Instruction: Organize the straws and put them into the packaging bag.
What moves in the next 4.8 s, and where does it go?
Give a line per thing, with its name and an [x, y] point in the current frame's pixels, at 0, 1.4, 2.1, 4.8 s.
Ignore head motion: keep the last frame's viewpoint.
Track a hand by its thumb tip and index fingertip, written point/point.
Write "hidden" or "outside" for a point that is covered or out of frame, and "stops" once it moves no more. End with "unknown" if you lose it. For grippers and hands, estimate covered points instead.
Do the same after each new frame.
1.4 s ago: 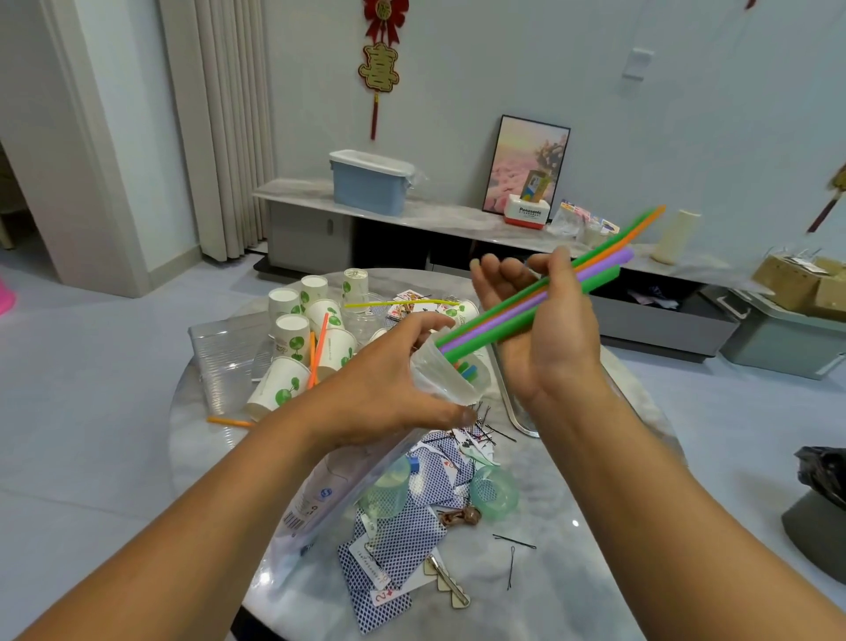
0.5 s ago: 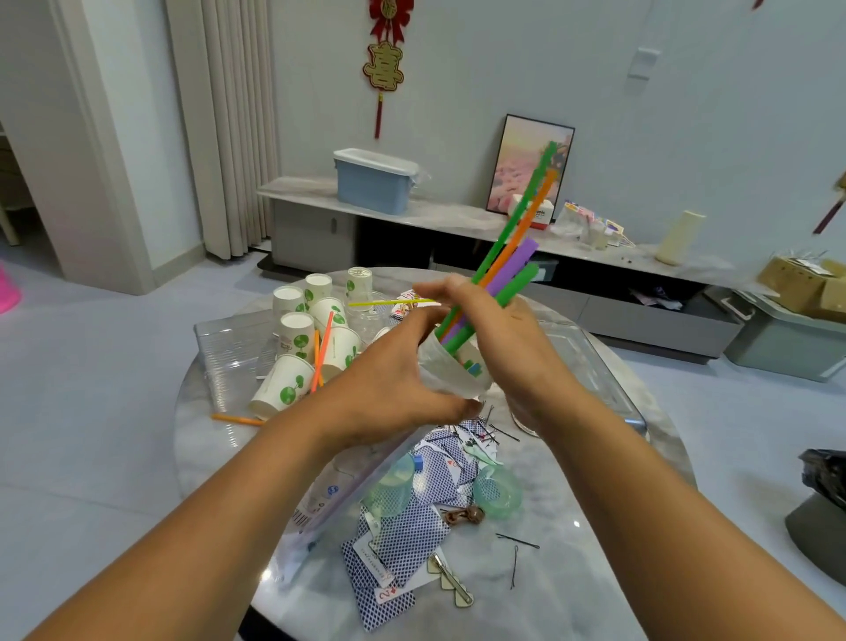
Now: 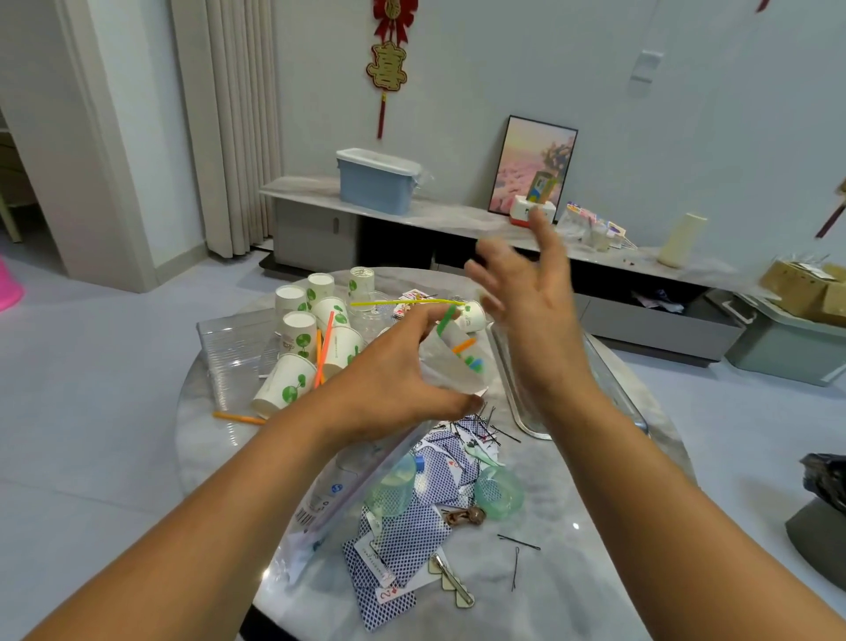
translucent straw packaging bag: [364, 465] [549, 406] [446, 360] [446, 360]
bunch of red, blue and orange straws: [322, 352] [322, 352] [322, 352] [356, 306]
orange straw: [241, 419] [241, 419] [241, 419] [328, 374]
left hand: [474, 402]/[463, 315] [371, 340]/[353, 326] [333, 405]/[306, 405] [352, 369]/[372, 379]
right hand: [485, 245]/[520, 211] [530, 390]/[534, 376] [530, 386]/[534, 372] [392, 342]/[386, 348]

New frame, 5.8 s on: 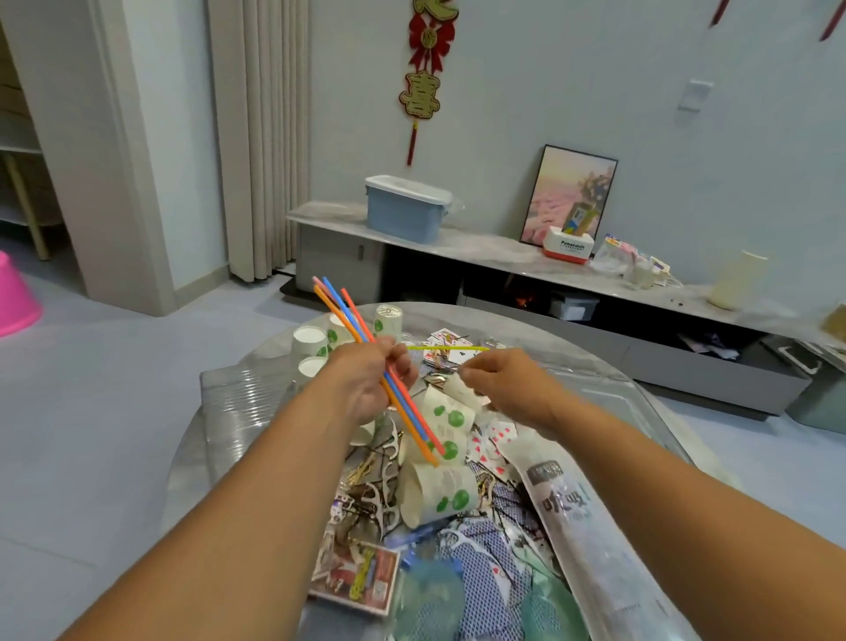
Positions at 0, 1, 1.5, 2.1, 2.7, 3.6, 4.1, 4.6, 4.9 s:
translucent straw packaging bag: [588, 542] [588, 542] [588, 542] [588, 542] [588, 542] [681, 594] [789, 521] [692, 583] outside
bunch of red, blue and orange straws: [379, 367] [432, 400] [517, 417] [593, 388] [718, 428] [634, 498] [688, 428] [727, 409] [609, 421]
yellow straw: [443, 348] [472, 355] [511, 392] [598, 382] [725, 419] [704, 409] [692, 402] [728, 399] [743, 386]
orange straw: [377, 377] [429, 410] [507, 420] [586, 411] [708, 442] [693, 435] [684, 431] [727, 415] [609, 429]
left hand: [389, 346]/[398, 342] [445, 382]/[443, 372] [538, 406]/[548, 411] [574, 369]/[605, 364] [526, 406]/[564, 414] [591, 507]/[587, 507] [671, 395]/[597, 392] [595, 502]/[583, 438] [647, 557]/[591, 403]
right hand: [463, 368]/[458, 379] [475, 360]/[457, 366] [548, 445]/[549, 428] [717, 394]/[643, 378] [717, 404]/[685, 391] [622, 552]/[631, 554] [648, 451]/[652, 472] [658, 387]/[692, 436] [556, 461]/[565, 471]

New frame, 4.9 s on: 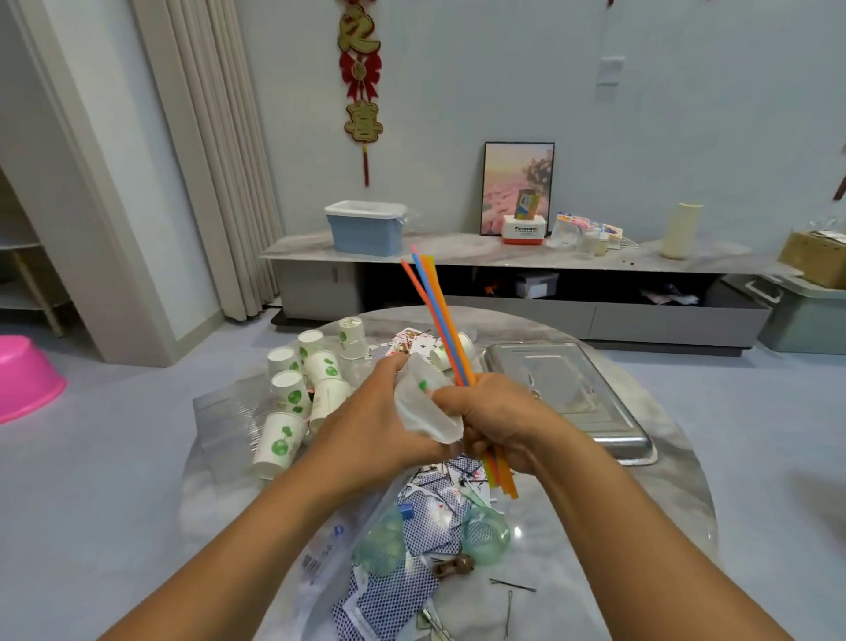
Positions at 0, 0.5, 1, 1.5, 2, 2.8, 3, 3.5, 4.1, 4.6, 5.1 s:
translucent straw packaging bag: [357, 509] [347, 512] [353, 513] [329, 535] [332, 534] [320, 526] [313, 533] [313, 527] [306, 529] [295, 509] [303, 489]
bunch of red, blue and orange straws: [461, 370] [529, 312] [525, 287] [455, 306] [418, 384] hidden hidden hidden hidden hidden hidden
yellow straw: [524, 327] [517, 306] [508, 279] [427, 304] hidden hidden hidden hidden hidden hidden hidden
orange straw: [468, 377] [534, 320] [538, 306] [479, 321] [437, 366] hidden hidden hidden hidden hidden hidden
left hand: [464, 449]/[430, 358] [441, 466]/[418, 382] [434, 459]/[404, 367] [435, 456]/[405, 377] [435, 457]/[404, 378] [408, 431]/[373, 363] [404, 427]/[368, 356] [394, 400]/[327, 309] [397, 425]/[315, 314] [323, 385]/[353, 385] [318, 370]/[336, 380]
right hand: [427, 405]/[438, 412] [495, 292]/[501, 329] [446, 296]/[419, 340] [360, 365]/[347, 341] [372, 332]/[423, 285] [359, 396]/[357, 375] [333, 422]/[340, 425] [334, 391]/[324, 383] [325, 404]/[340, 427] [357, 386]/[346, 379] [342, 393]/[340, 399]

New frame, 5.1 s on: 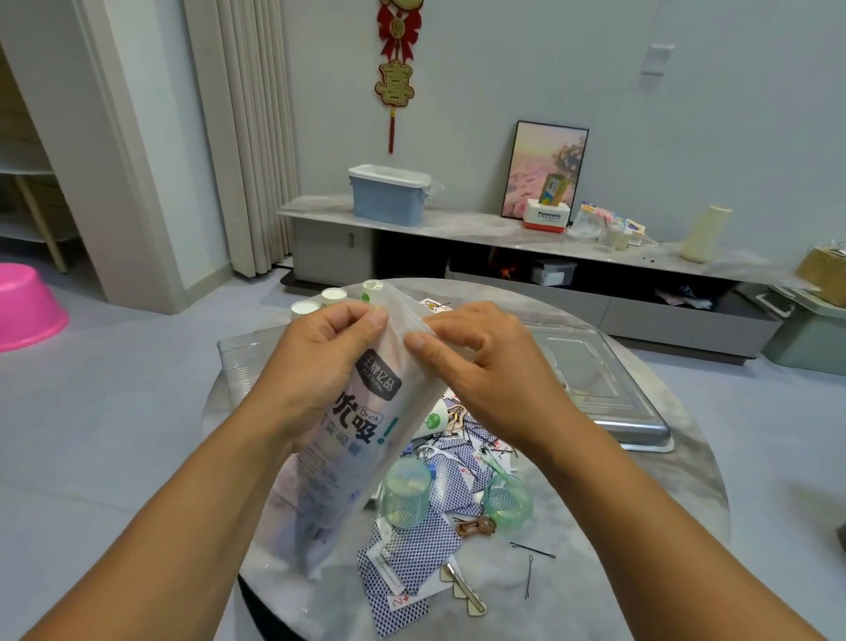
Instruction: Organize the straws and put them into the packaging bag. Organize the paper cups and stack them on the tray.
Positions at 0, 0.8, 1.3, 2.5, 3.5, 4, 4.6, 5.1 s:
translucent straw packaging bag: [357, 430] [359, 470] [358, 438] [425, 409] [599, 386] stops
white paper cup with green print: [432, 419] [432, 419] [432, 419] [432, 419] [432, 419] [423, 409] [440, 370] [474, 365]
left hand: [383, 311]/[399, 323] [417, 321]/[419, 332] [376, 280]/[376, 291] [307, 313]/[339, 306] [422, 500]/[427, 424] [407, 418]/[386, 390] [428, 387]/[419, 365] [414, 378]/[407, 370]
right hand: [412, 334]/[404, 342] [420, 341]/[423, 350] [452, 331]/[456, 346] [455, 463]/[435, 428] [620, 409]/[631, 410] [488, 417]/[481, 385] [462, 355]/[451, 376] [495, 361]/[492, 380]

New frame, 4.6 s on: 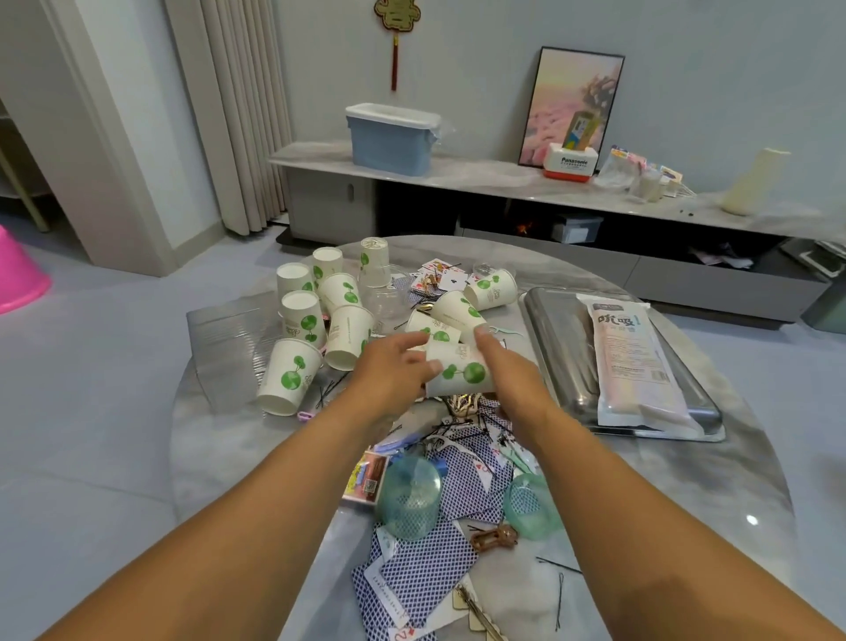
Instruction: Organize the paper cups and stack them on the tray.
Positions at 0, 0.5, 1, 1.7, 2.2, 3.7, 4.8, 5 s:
white paper cup with green print: [457, 370] [489, 363] [482, 346] [482, 348] [433, 323] hidden hidden hidden
white paper cup with green print: [416, 354] [426, 362] [450, 342] hidden hidden hidden hidden hidden
white paper cup with green print: [431, 330] [431, 330] [431, 330] [444, 334] [403, 318] hidden hidden hidden
white paper cup with green print: [459, 315] [459, 315] [459, 315] [459, 315] [466, 313] [434, 321] [432, 324] hidden
white paper cup with green print: [490, 289] [490, 289] [490, 289] [490, 289] [490, 289] [506, 285] [479, 301] [453, 309]
left hand: [437, 370]/[426, 342] [421, 357]/[413, 346] [445, 317]/[458, 331] [428, 324]/[439, 321] [413, 313]/[417, 316] [410, 317]/[411, 319] [407, 317]/[411, 314] [417, 310]/[427, 308]
right hand: [480, 331]/[465, 356] [518, 336]/[513, 358] [486, 323]/[486, 338] [506, 329]/[514, 331] [469, 332]/[496, 302] [488, 319]/[481, 292] [481, 272]/[477, 288] [454, 270]/[456, 292]

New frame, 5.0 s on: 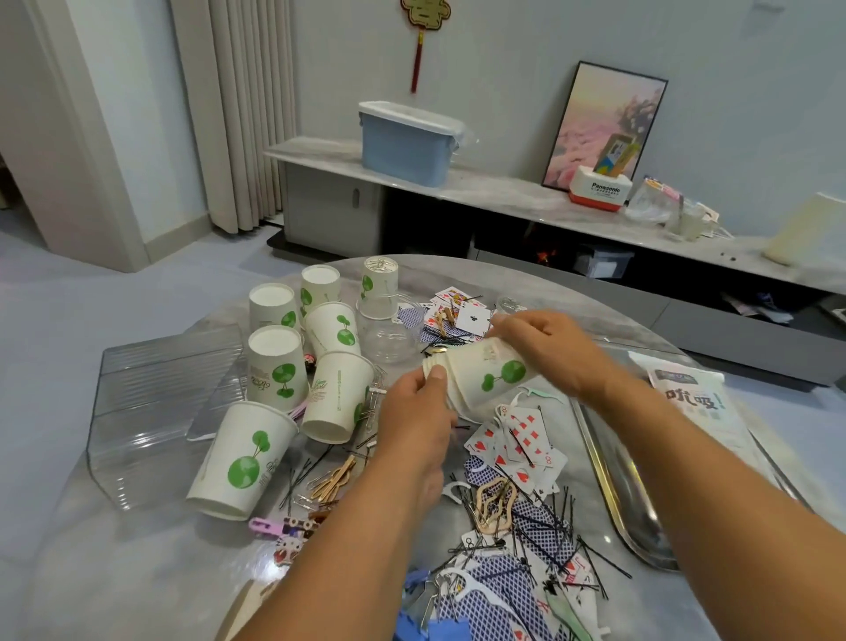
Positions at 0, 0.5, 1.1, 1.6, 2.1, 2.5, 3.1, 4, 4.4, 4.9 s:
white paper cup with green print: [486, 371] [537, 368] [544, 399] [507, 425] hidden hidden hidden hidden hidden hidden
white paper cup with green print: [337, 395] [337, 395] [423, 370] [475, 390] [484, 409] [475, 414] [464, 418] [469, 423] [471, 421] [486, 427]
white paper cup with green print: [241, 460] [241, 460] [241, 460] [241, 460] [241, 460] [241, 460] [241, 460] [223, 473] [389, 443] [433, 441]
left hand: [436, 368]/[450, 367] [411, 362]/[386, 326] [434, 407]/[394, 363] [471, 352]/[458, 318] [449, 371]/[468, 395] [386, 396]/[352, 350] [343, 409]/[325, 347] [298, 455]/[288, 362] [404, 489]/[390, 350] [451, 494]/[437, 356]
right hand: [493, 317]/[490, 346] [496, 357]/[517, 355] [503, 425]/[545, 389] [479, 454]/[505, 375] [503, 369]/[543, 318] [506, 377]/[524, 391] [492, 382]/[508, 388] [497, 388]/[510, 393] [504, 386]/[511, 394] [498, 388]/[512, 366]

